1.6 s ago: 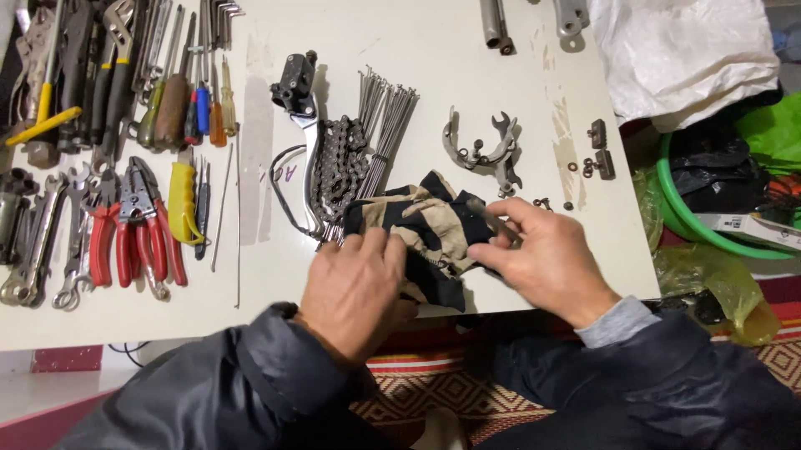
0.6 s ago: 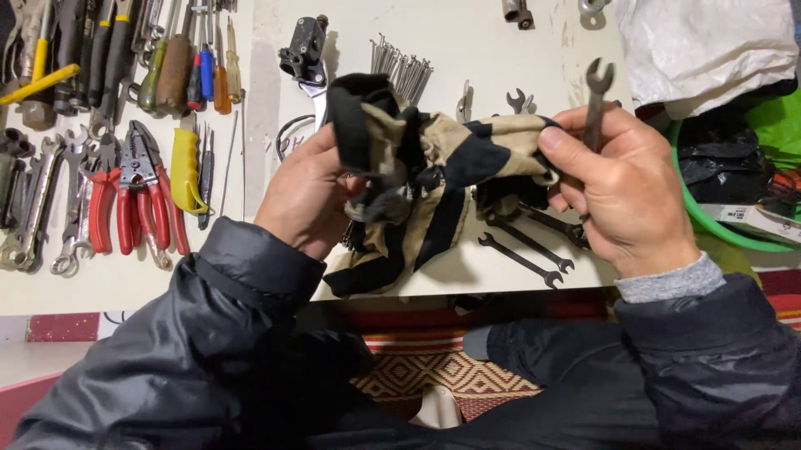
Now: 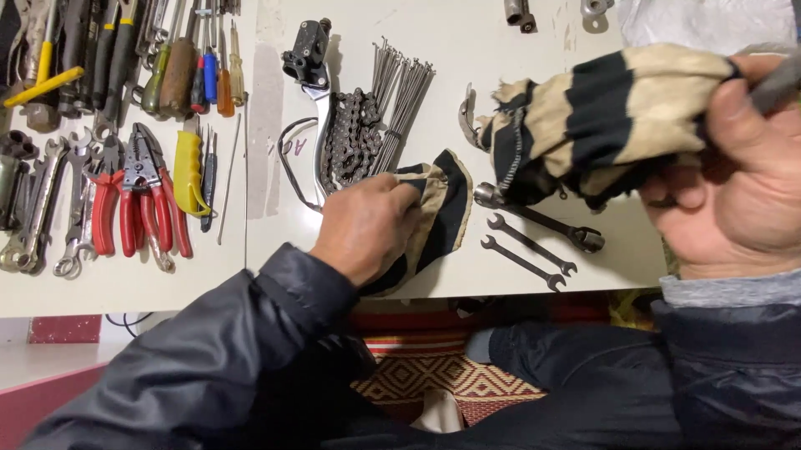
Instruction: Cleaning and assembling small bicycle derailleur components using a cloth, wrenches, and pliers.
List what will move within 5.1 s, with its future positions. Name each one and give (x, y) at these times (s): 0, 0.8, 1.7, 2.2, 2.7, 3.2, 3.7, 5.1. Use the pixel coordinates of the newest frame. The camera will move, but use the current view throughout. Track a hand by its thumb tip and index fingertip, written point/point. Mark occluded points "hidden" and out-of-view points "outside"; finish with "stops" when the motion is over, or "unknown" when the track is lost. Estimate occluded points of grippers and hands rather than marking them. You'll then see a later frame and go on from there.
black and beige striped cloth: (582, 125) (522, 183) (389, 234) (422, 251) stops
larger open-end wrench: (776, 85) (723, 110) (571, 180) (516, 205) (558, 188) (560, 147) (554, 142) (518, 161)
metal bicycle brake caliper: (468, 119) (468, 119) (468, 119) (468, 119) (468, 119) (468, 119) (495, 123) (474, 147)
left hand: (423, 211)/(404, 208) (436, 191)/(421, 184) (433, 149)/(434, 153) (474, 198)/(471, 204) (476, 196)/(465, 190) (465, 154)/(455, 101) (472, 152)/(482, 126) (455, 169)/(464, 163)
right hand: (745, 88)/(741, 75) (664, 154)/(653, 126) (421, 252)/(430, 245) (482, 207)/(481, 184) (520, 195)/(525, 180) (549, 173)/(548, 161) (544, 167)/(544, 158) (483, 205)/(491, 175)

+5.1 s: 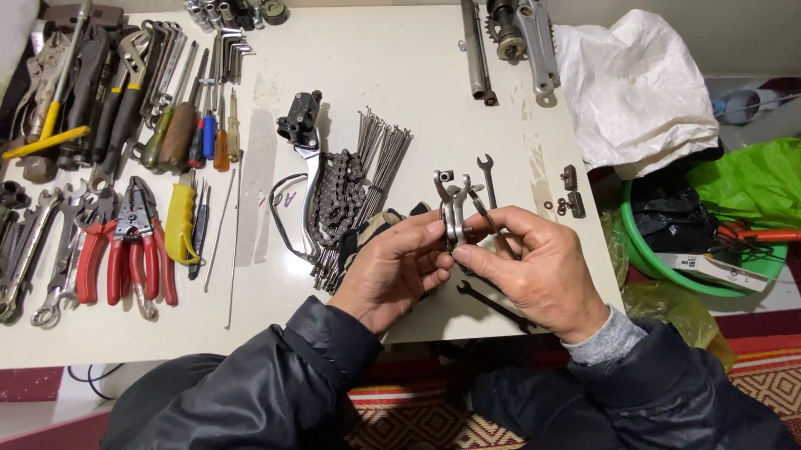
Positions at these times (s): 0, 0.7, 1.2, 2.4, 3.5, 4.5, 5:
larger open-end wrench: (489, 220) (495, 237) (437, 275) (436, 300) stops
metal bicycle brake caliper: (453, 215) (425, 209) (429, 214) (456, 226) (444, 219) stops
left hand: (437, 224)/(444, 218) (410, 196)/(420, 205) (406, 199)/(416, 205) (435, 219)/(448, 228) (442, 235)/(442, 222) (443, 233)/(441, 213) (440, 230)/(450, 214)
right hand: (462, 256)/(468, 230) (497, 259)/(494, 260) (446, 291)/(437, 273) (511, 293)/(493, 199) (502, 268)/(496, 272) (491, 267)/(499, 275) (496, 276)/(489, 275)

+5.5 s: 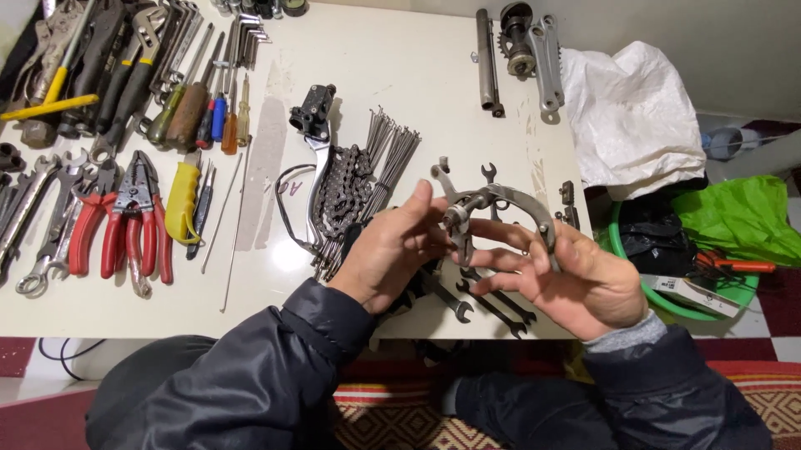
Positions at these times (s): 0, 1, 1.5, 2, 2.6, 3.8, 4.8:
metal bicycle brake caliper: (482, 206) (430, 150) (503, 157) (360, 73) outside outside outside
left hand: (419, 185)/(454, 215) (395, 180)/(408, 160) (467, 186)/(483, 157) (319, 94)/(353, 56) outside outside outside
right hand: (564, 242)/(546, 270) (715, 161)/(670, 167) (617, 193)/(598, 188) (434, 226)/(431, 205) (171, 248)/(175, 239) (122, 243)/(103, 232) (221, 206)/(230, 205)

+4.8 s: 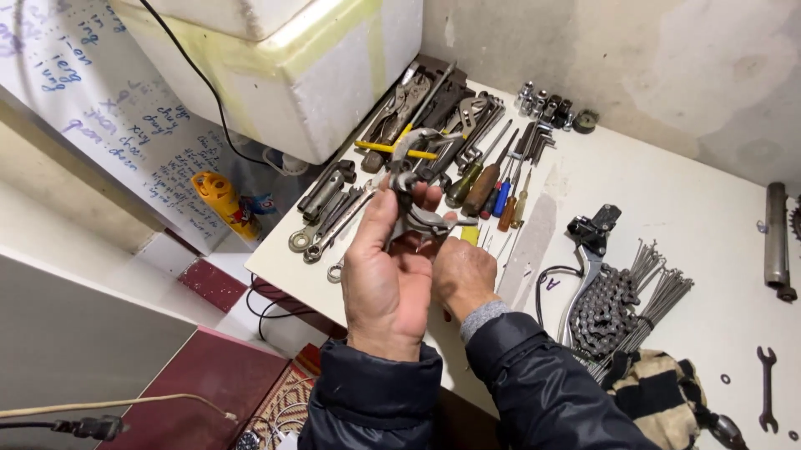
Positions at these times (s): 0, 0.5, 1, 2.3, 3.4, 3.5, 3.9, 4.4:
metal bicycle brake caliper: (411, 188) (436, 188) (469, 218) (631, 275) (651, 297) (654, 298) (672, 298) (699, 315)
red-handled combination pliers: (443, 246) (445, 252) (557, 252) (699, 369) (702, 373) (709, 373) (737, 380) (765, 405)
left hand: (385, 198)/(397, 174) (392, 191)/(415, 185) (416, 191)/(467, 193) (658, 277)/(600, 249) (646, 290)/(632, 275) (651, 293)/(636, 273) (678, 315)/(647, 261) (675, 305)/(686, 288)
right hand: (448, 265)/(452, 267) (433, 247)/(435, 260) (561, 296)/(567, 292) (703, 427)/(679, 394) (770, 422)/(728, 377) (780, 422)/(733, 372) outside/(748, 387) outside/(774, 406)

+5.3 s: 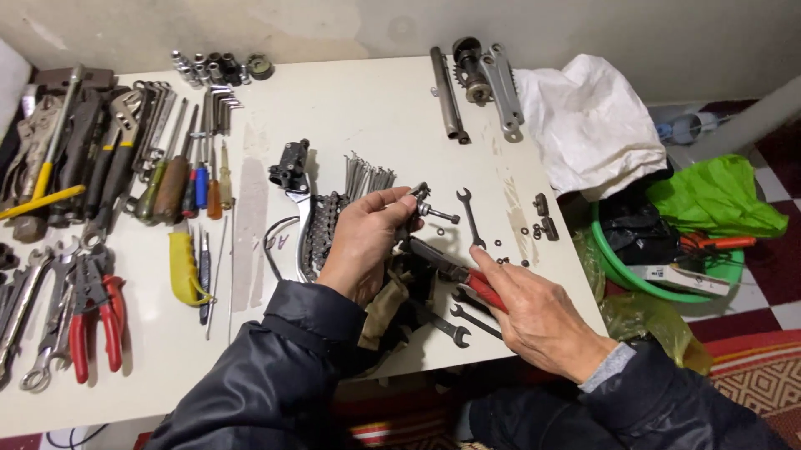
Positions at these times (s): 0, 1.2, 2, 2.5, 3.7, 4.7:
metal bicycle brake caliper: (419, 209) (435, 229) (457, 259) (469, 232) (450, 233) (394, 219)
red-handled combination pliers: (461, 273) (421, 304) (443, 308) stops
left hand: (408, 204)/(412, 195) (415, 229)/(439, 216) (454, 260)/(453, 220) (460, 240)/(455, 253) (457, 232)/(455, 241) (407, 224)/(405, 227)
right hand: (494, 305)/(475, 249) (429, 337)/(439, 293) (469, 264)/(464, 261) (487, 246)/(488, 249) (481, 253)/(472, 252) (485, 220)/(487, 214)

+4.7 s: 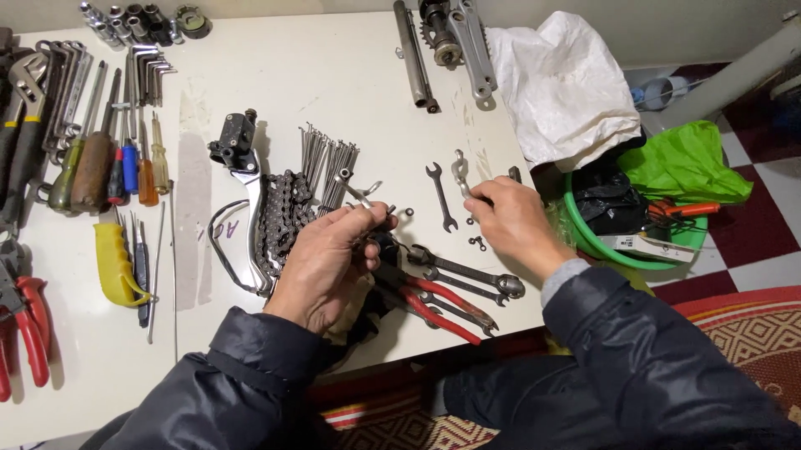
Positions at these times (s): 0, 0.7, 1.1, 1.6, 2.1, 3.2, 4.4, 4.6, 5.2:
metal bicycle brake caliper: (369, 202) (348, 191) (347, 194) (343, 193) (350, 195) (407, 220) (414, 221) (402, 216) (398, 213)
curved silver brake arm: (461, 172) (437, 180) stops
small dark open-end wrench: (442, 196) (429, 191) (415, 209) (404, 194) (414, 212) stops
left hand: (384, 210)/(382, 212) (371, 200)/(373, 202) (369, 200)/(371, 202) (365, 199)/(366, 204) (373, 203)/(372, 209) (401, 226)/(414, 217) (419, 245)/(408, 226) (415, 238)/(400, 222) (404, 235)/(393, 221)
right hand: (469, 201)/(471, 195) (440, 214)/(451, 213) (438, 232)/(449, 236) (413, 215)/(411, 207) (432, 212)/(431, 204) (440, 252)/(434, 219) (443, 247)/(438, 237) (465, 224)/(459, 212) (456, 230)/(465, 226)

